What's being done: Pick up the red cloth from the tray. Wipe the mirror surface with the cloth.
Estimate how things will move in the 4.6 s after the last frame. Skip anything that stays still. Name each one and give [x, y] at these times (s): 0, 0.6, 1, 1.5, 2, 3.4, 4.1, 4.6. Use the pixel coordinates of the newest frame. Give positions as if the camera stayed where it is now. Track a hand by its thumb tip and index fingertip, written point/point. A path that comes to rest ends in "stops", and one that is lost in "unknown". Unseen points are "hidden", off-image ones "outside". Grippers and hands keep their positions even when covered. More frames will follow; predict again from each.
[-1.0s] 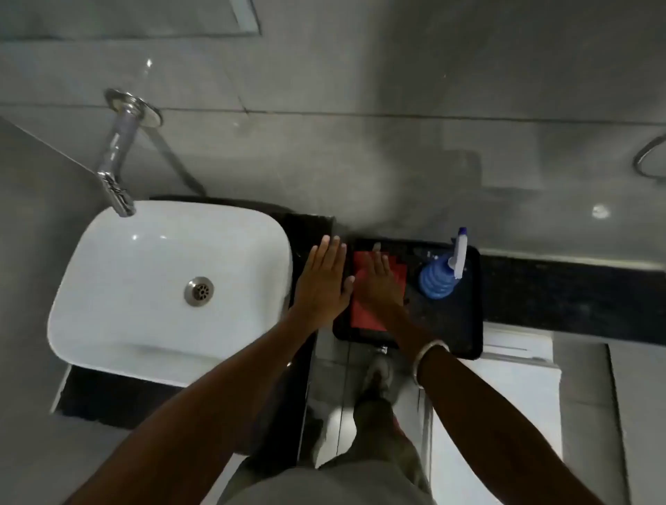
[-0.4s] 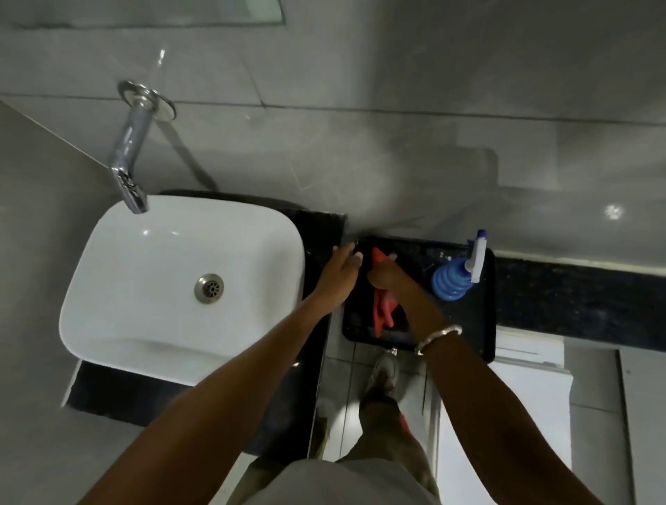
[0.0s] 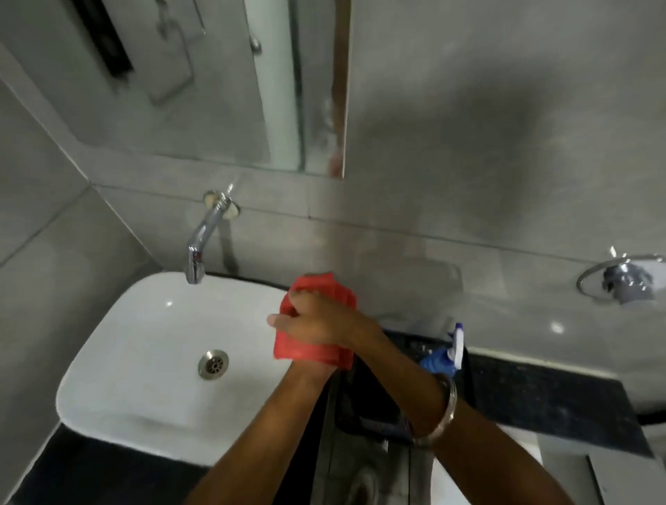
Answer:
red cloth: [315, 320] outside hidden hidden hidden outside hidden hidden

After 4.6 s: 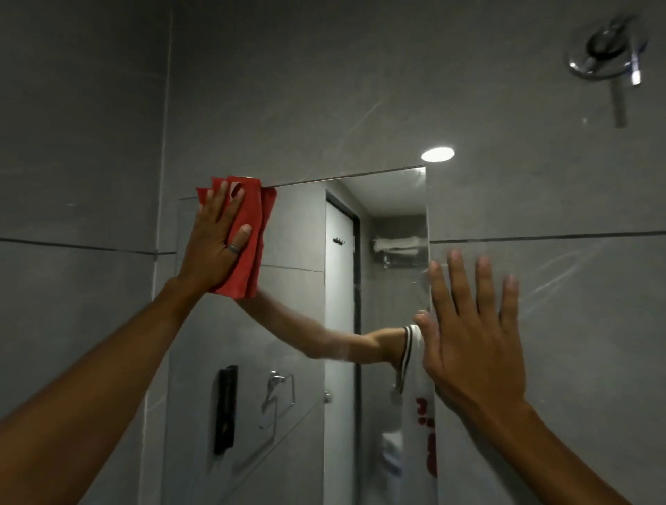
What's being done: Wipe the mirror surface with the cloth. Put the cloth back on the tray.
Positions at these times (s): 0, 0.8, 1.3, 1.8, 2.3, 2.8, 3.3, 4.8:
red cloth: [236, 235] [215, 379] [191, 490] outside [399, 397] [387, 261] outside outside
left hand: [247, 224]/[236, 189] [224, 369]/[204, 335] [205, 485]/[183, 440] outside/[304, 499] [442, 399]/[411, 338] [429, 258]/[390, 210] outside unknown
right hand: [423, 313]/[446, 261] [411, 360]/[442, 307] [429, 467]/[451, 413] [430, 478]/[443, 417] [483, 420]/[487, 362] [491, 399]/[487, 352] outside/[502, 501] outside

